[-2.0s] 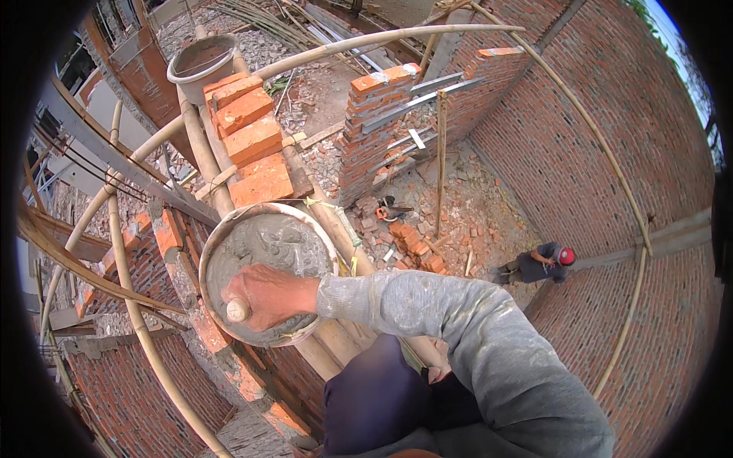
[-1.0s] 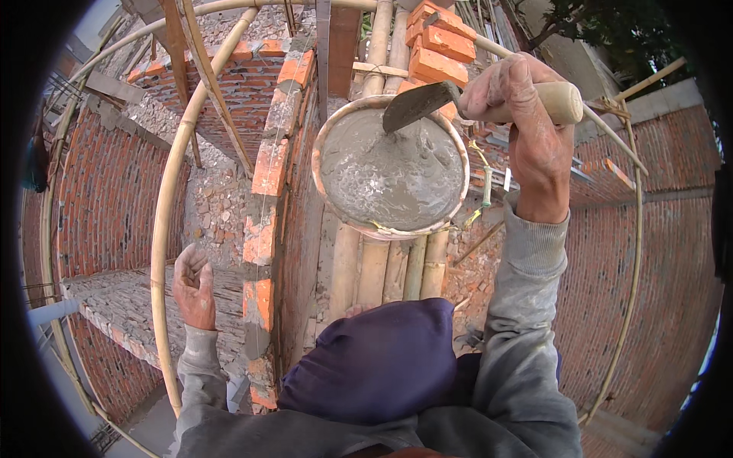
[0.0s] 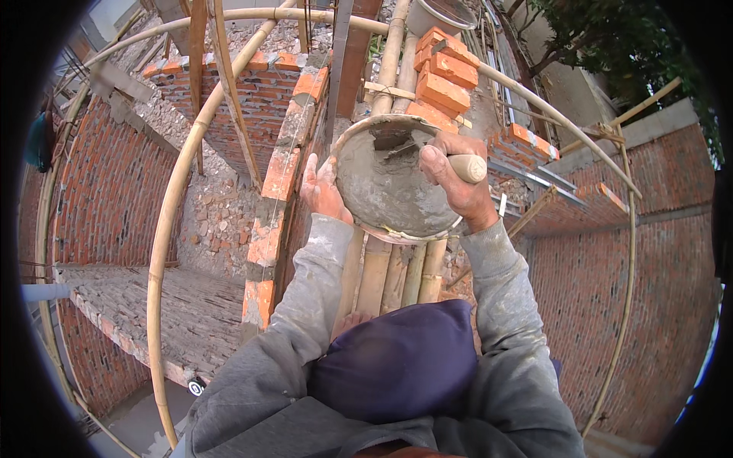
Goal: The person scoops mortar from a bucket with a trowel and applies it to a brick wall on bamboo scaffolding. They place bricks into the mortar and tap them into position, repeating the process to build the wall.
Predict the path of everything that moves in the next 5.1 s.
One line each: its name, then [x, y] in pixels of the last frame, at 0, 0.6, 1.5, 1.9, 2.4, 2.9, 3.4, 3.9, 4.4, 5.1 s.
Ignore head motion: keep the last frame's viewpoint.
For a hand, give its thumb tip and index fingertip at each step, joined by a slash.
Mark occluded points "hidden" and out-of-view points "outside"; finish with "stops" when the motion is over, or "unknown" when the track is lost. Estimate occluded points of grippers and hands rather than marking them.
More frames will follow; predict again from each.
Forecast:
steel trowel with wooden handle: [419, 145] [394, 138] [455, 127] [450, 161] [486, 125] [463, 197] [459, 211] [464, 176] [426, 172] [491, 179]
left hand: [324, 163]/[316, 152] [343, 163]/[322, 151] [324, 168]/[313, 154] [324, 167]/[313, 153] [325, 167]/[316, 155] [325, 170]/[318, 156] [278, 193]/[270, 179] [303, 220]/[291, 193] [331, 180]/[320, 169] [321, 188]/[320, 169]
right hand: [417, 146]/[436, 171] [382, 118]/[397, 139] [471, 101]/[467, 129] [441, 151]/[453, 154] [522, 138]/[523, 140] [466, 197]/[477, 201] [467, 215]/[476, 222] [493, 200]/[500, 194] [453, 189]/[459, 191] [519, 194]/[524, 192]

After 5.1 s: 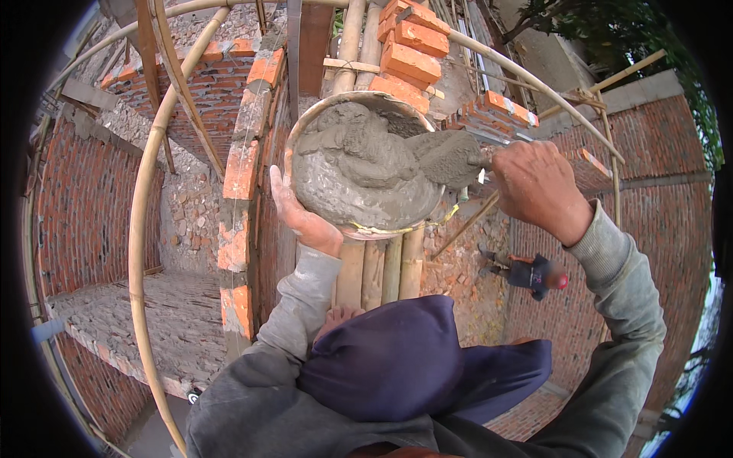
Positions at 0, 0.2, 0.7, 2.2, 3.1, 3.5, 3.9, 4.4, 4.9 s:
steel trowel with wooden handle: [470, 159] [423, 186] [418, 183] [345, 83] [261, 51] [264, 41] [269, 32] [246, 40] [436, 84]
left hand: [279, 186]/[278, 163] [282, 183]/[279, 163] [286, 184]/[278, 165] [259, 230]/[253, 187] [258, 231]/[256, 195] [254, 231]/[254, 193] stops
right hand: [503, 175]/[508, 173] [437, 190]/[451, 195] [429, 189]/[442, 200] [390, 112]/[408, 123] [247, 65]/[250, 66] [255, 52]/[253, 56] [263, 42]/[259, 45] [242, 30]/[245, 43] [484, 129]/[488, 111]

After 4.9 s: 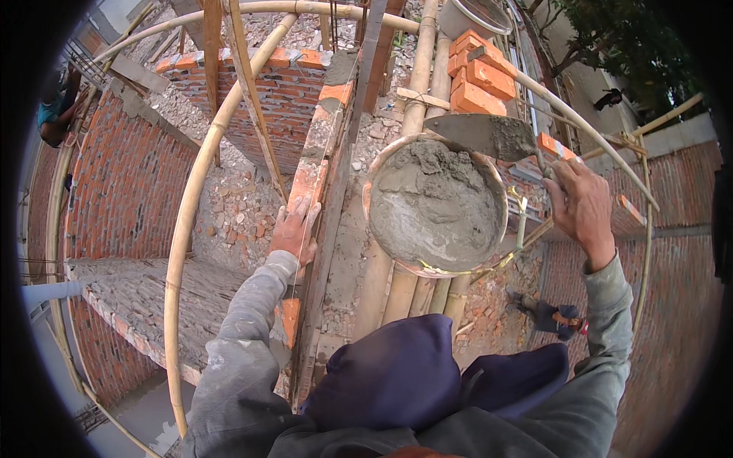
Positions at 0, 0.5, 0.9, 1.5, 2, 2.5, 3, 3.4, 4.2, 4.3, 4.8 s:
steel trowel with wooden handle: [513, 141] [500, 220] [514, 222] [494, 238] [490, 241] [489, 243] [506, 216] [385, 116] [318, 108] [315, 105] [325, 119]
right hand: [549, 190]/[554, 174] [542, 247]/[547, 241] [536, 234]/[550, 229] [501, 241]/[510, 251] [506, 249]/[516, 253] [505, 249]/[516, 256] [534, 248]/[541, 246] [416, 160]/[428, 172] [301, 122]/[302, 129] [296, 117]/[296, 125] [324, 113]/[328, 113]

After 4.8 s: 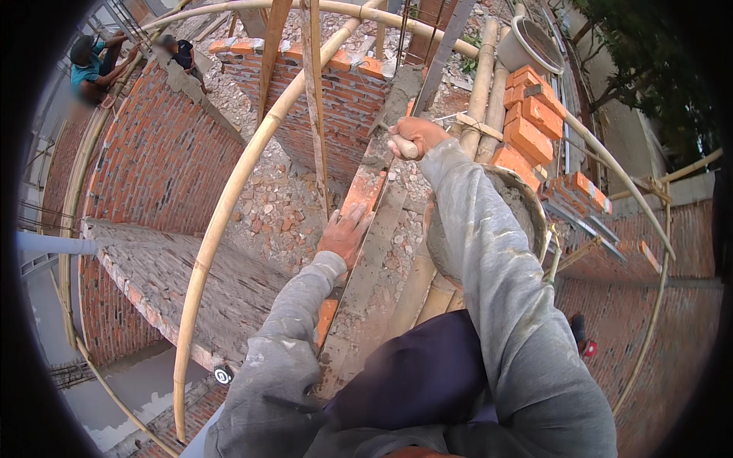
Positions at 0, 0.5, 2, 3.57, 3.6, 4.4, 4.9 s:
steel trowel with wooden handle: [389, 132] [543, 195] [517, 252] [362, 159] [362, 160] [378, 132] [384, 135]
left hand: [360, 246]/[370, 212] [356, 242]/[368, 210] [408, 213]/[423, 197] [330, 313]/[310, 280] [330, 312]/[310, 279] unknown
right hand: [390, 126]/[392, 127] [576, 219]/[586, 212] [529, 255]/[533, 252] [351, 184]/[360, 200] [347, 182]/[356, 196] [370, 139]/[369, 140] [383, 140]/[376, 148]

